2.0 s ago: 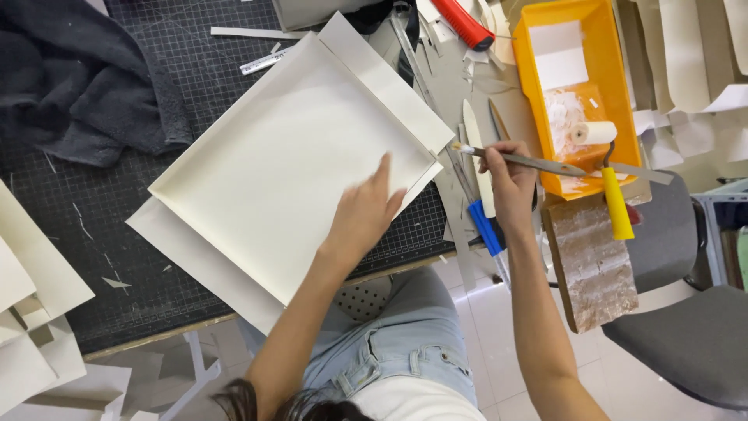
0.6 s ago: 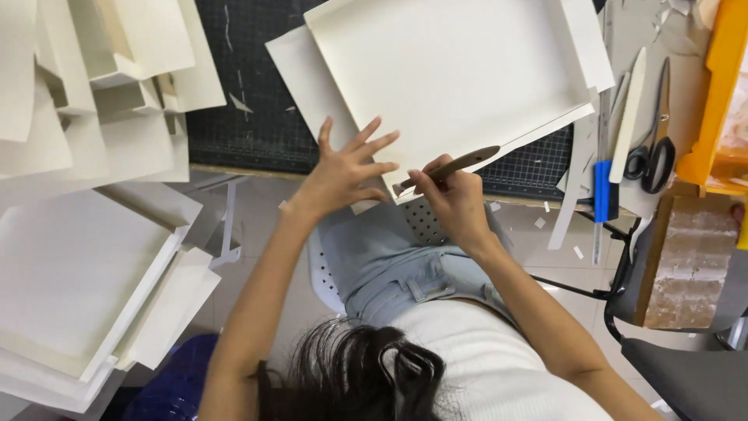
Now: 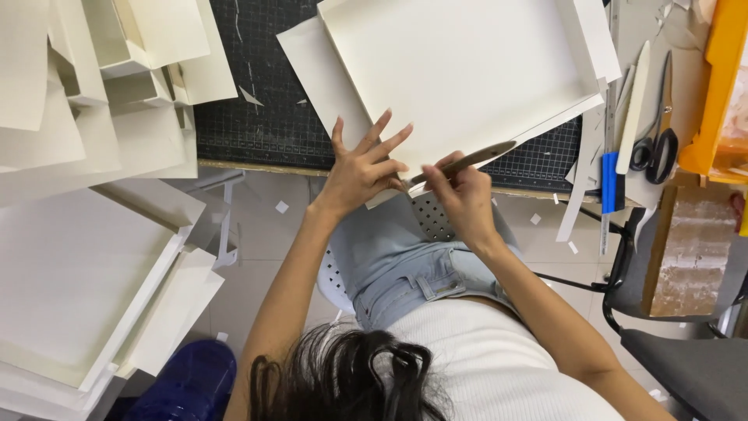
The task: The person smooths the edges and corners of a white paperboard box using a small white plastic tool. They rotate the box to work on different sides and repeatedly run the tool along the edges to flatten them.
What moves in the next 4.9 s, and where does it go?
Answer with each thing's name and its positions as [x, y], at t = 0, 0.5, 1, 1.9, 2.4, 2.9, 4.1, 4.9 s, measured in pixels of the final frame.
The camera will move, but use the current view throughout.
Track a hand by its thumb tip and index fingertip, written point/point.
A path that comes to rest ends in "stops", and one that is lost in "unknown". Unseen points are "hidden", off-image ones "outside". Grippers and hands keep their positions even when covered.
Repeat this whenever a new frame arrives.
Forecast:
white paperboard box: [453, 70] [441, 64] [435, 75] [427, 67] [446, 59] [443, 61] [427, 47] [440, 46]
wooden-handled glue brush: [462, 164] [592, 149] outside [739, 155] stops
white plastic bone folder: [632, 108] [632, 108] [632, 108] [632, 108] [632, 108] [632, 108] [657, 73] [397, 199]
left hand: [410, 190]/[405, 170] [395, 186]/[397, 172] outside [350, 164]/[349, 156] [357, 170]/[349, 172] [360, 174]/[360, 195] [476, 146]/[484, 124] [488, 21]/[493, 85]
right hand: [424, 168]/[428, 176] [571, 129]/[568, 130] outside [570, 128]/[569, 125] [560, 125]/[572, 140] [558, 128]/[569, 140] [652, 73]/[670, 72] [407, 210]/[391, 188]

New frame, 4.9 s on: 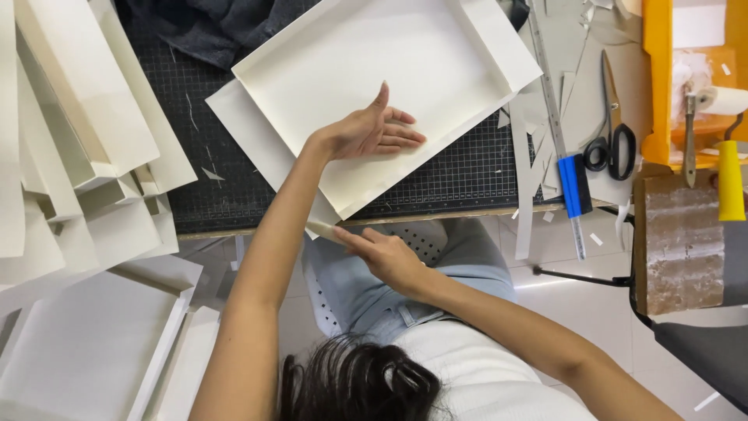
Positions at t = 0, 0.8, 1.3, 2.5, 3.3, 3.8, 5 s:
white paperboard box: [372, 91] [343, 93] [342, 99] [351, 95] [349, 96] [345, 92] [396, 95]
white plastic bone folder: [348, 240] [532, 117] [534, 128] [534, 128] [534, 128] [534, 128] [413, 189]
left hand: [380, 78]/[414, 123] [363, 197]/[379, 147] [444, 155]/[450, 156] [370, 187]/[375, 191] [301, 212]/[307, 215] [291, 214]/[291, 218] [410, 216]/[398, 178]
right hand: [359, 249]/[337, 232] [518, 134]/[501, 118] [465, 149]/[459, 148] [402, 175]/[402, 175] [329, 209]/[329, 207] [326, 207]/[322, 207] [411, 214]/[421, 186]

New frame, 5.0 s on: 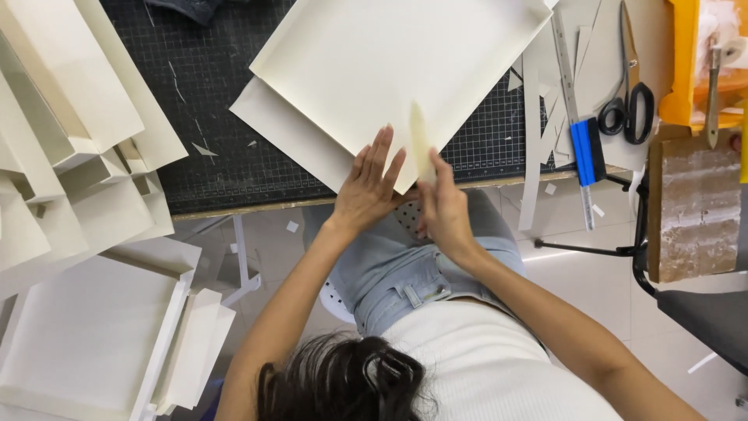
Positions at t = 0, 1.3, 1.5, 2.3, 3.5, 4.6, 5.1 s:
white paperboard box: [400, 58] [400, 67] [400, 77] [399, 77] [362, 19] [404, 45] [402, 49]
white plastic bone folder: [423, 158] [550, 60] [569, 58] [545, 87] [619, 65] [443, 158] [451, 148]
left hand: [420, 188]/[407, 146] [373, 71]/[360, 8] [359, 38]/outside [363, 36]/outside outside [465, 15]/outside [466, 27]/outside
right hand: [422, 185]/[431, 155] [550, 88]/[547, 57] [568, 79]/[569, 47] [551, 99]/[543, 84] [615, 80]/[588, 64] [430, 152]/[403, 131] [433, 126]/[421, 122]

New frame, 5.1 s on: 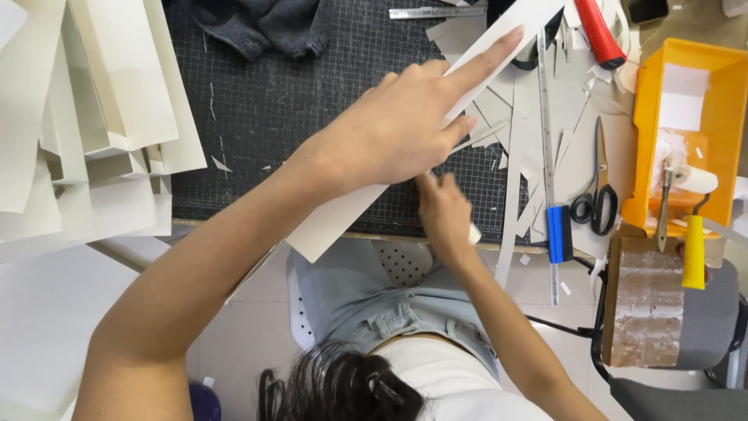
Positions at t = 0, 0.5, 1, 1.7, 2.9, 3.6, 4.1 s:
white paperboard box: [423, 124] [422, 126] [423, 126] [422, 126] [428, 120] [438, 116] [440, 111]
white plastic bone folder: [444, 205] [446, 205] [438, 206] [442, 194] [483, 160] [462, 185] [475, 151]
right hand: [431, 182]/[421, 177] [430, 181]/[423, 175] [424, 194]/[412, 176] [417, 189]/[407, 171] [460, 147]/[457, 134] [441, 173]/[434, 153] [464, 136]/[455, 120]

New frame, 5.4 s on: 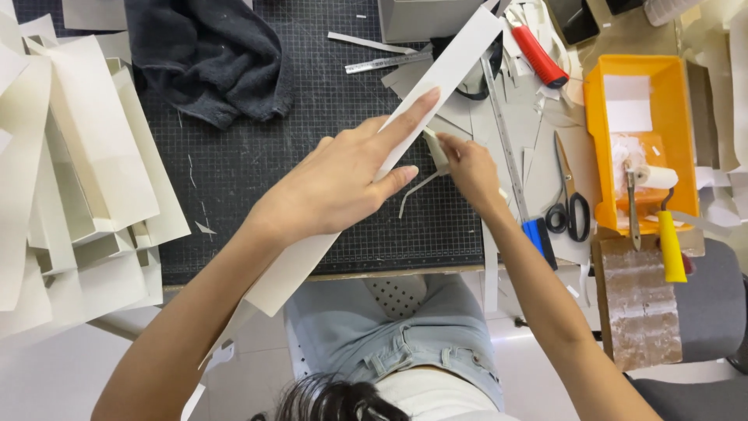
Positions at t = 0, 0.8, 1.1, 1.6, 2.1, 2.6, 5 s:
white paperboard box: [374, 161] [369, 173] [362, 174] [350, 189] [353, 191] [350, 196] hidden
white plastic bone folder: [465, 164] [432, 212] [414, 227] [376, 284] [375, 283] [371, 285] [397, 255]
left hand: [411, 169]/[437, 91] [413, 168]/[432, 89] [411, 163]/[428, 89] [406, 162]/[416, 114] [406, 162]/[409, 125] [408, 163]/[417, 125] unknown
right hand: [442, 145]/[436, 135] [417, 201]/[397, 188] [398, 223]/[391, 207] [374, 285]/[345, 275] [362, 286]/[343, 269] [363, 293]/[340, 271] [372, 247]/[363, 230]

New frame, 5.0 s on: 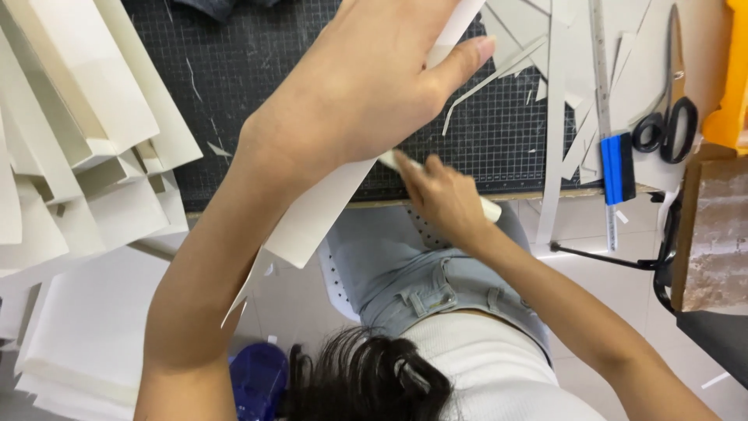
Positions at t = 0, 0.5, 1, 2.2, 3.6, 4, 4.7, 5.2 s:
white paperboard box: hidden [386, 110] [387, 107] [396, 94] [400, 101] [388, 110] [390, 94] [392, 82]
white plastic bone folder: [438, 184] [447, 180] [436, 191] [506, 76] [528, 68] [457, 167] [423, 191] [417, 231]
right hand: [409, 174]/[398, 153] [414, 169]/[409, 151] [407, 176]/[400, 156] [478, 57]/[479, 38] [488, 48]/[494, 41] [413, 156]/[417, 143] [389, 189]/[380, 175] [389, 223]/[361, 204]

